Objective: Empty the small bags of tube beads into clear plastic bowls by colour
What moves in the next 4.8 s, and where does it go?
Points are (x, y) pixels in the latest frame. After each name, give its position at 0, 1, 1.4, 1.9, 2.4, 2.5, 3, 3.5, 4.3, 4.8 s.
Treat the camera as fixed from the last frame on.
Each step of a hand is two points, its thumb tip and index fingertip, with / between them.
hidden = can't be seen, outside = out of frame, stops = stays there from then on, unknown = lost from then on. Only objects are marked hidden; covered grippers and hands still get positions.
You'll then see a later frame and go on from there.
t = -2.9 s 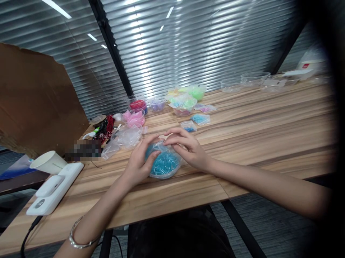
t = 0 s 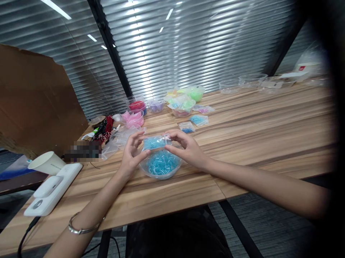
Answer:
small clear bag of light blue tube beads: (155, 143) (150, 140) (149, 141) (150, 142) (150, 144) (151, 144) (151, 145) (149, 146) stops
left hand: (150, 150)/(144, 133) (139, 142)/(137, 128) (138, 141)/(137, 129) (139, 142)/(139, 129) (140, 143)/(141, 131) (140, 144)/(142, 132) (148, 150)/(143, 131) stops
right hand: (166, 148)/(167, 140) (167, 149)/(159, 142) (169, 148)/(160, 147) (171, 148)/(163, 152) (170, 149)/(164, 156) (170, 149)/(165, 157) (170, 151)/(162, 158) (169, 157)/(158, 163) (169, 159)/(157, 163) (170, 157)/(157, 163)

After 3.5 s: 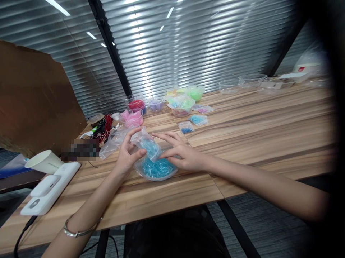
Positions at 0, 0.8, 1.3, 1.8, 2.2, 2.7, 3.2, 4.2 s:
small clear bag of light blue tube beads: (148, 145) (147, 146) (146, 144) (142, 140) (97, 131) (112, 134) hidden hidden
clear plastic bowl of blue tube beads: (157, 166) (157, 166) (157, 166) (157, 166) (151, 163) (144, 169) (149, 168) (149, 168)
left hand: (146, 150)/(141, 129) (143, 149)/(139, 130) (145, 150)/(140, 131) (136, 141)/(132, 128) (103, 129)/(92, 130) (121, 131)/(118, 124) (133, 137)/(136, 132) (128, 136)/(132, 133)
right hand: (167, 157)/(157, 162) (167, 159)/(155, 163) (169, 156)/(155, 162) (167, 156)/(154, 156) (168, 163)/(154, 156) (157, 180)/(136, 169) (159, 178)/(147, 169) (141, 163)/(151, 162)

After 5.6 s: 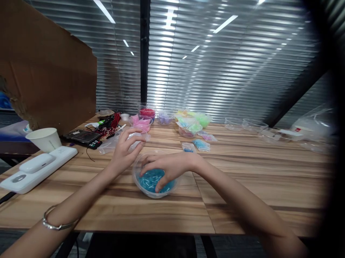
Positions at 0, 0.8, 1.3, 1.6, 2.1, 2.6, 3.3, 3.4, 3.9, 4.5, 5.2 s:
left hand: (142, 142)/(146, 142) (143, 144)/(147, 144) (143, 145)/(148, 145) (144, 145)/(148, 144) (144, 146)/(148, 145) (144, 146)/(149, 146) (145, 147)/(150, 146) stops
right hand: (157, 190)/(141, 178) (150, 178)/(151, 176) (144, 159)/(151, 161) (144, 153)/(151, 155) (148, 184)/(146, 172) (158, 190)/(146, 177) (150, 182)/(155, 183) (149, 180)/(155, 180) (149, 174)/(156, 178) (159, 193)/(145, 184) (157, 178)/(156, 182)

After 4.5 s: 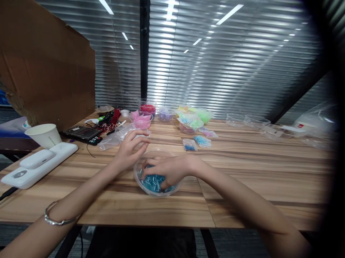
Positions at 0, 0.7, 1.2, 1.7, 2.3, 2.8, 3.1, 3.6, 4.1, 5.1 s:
left hand: (146, 144)/(151, 143) (147, 144)/(152, 144) (147, 144)/(152, 143) (158, 169)/(165, 165) (160, 167)/(150, 169) (129, 131)/(124, 148) (131, 131)/(125, 149) stops
right hand: (160, 189)/(145, 180) (158, 173)/(157, 178) (155, 170)/(157, 176) (151, 170)/(148, 174) (154, 174)/(154, 175) (148, 176)/(145, 172) (144, 182)/(151, 174) (154, 168)/(143, 171) (144, 177)/(155, 173) (147, 171)/(150, 172)

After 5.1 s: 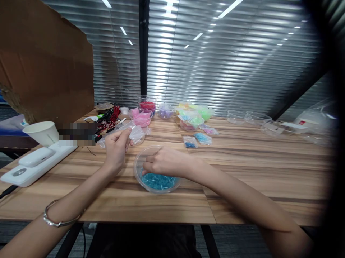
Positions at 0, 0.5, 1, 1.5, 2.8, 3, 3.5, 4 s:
right hand: (148, 169)/(151, 169) (144, 168)/(146, 166) (149, 167)/(144, 169) unknown

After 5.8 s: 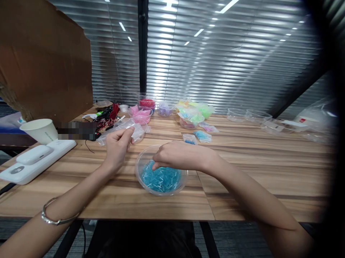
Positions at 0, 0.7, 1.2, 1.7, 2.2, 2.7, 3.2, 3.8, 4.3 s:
clear plastic bowl of blue tube beads: (161, 172) (161, 172) (161, 172) (161, 172) (161, 172) (161, 172) (161, 172) (161, 172) (173, 170)
left hand: (134, 128)/(129, 145) (135, 129)/(129, 146) (136, 131)/(130, 148) (137, 132)/(132, 149) (137, 133)/(135, 148) (139, 133)/(136, 148) (139, 134)/(135, 148) (139, 134)/(136, 147) (155, 163)/(157, 161)
right hand: (155, 169)/(163, 168) (165, 172)/(154, 176) (168, 159)/(163, 169) (171, 172)/(157, 166) (169, 175)/(157, 178) (167, 167)/(156, 170) (161, 177)/(147, 179) (173, 155)/(160, 162) unknown

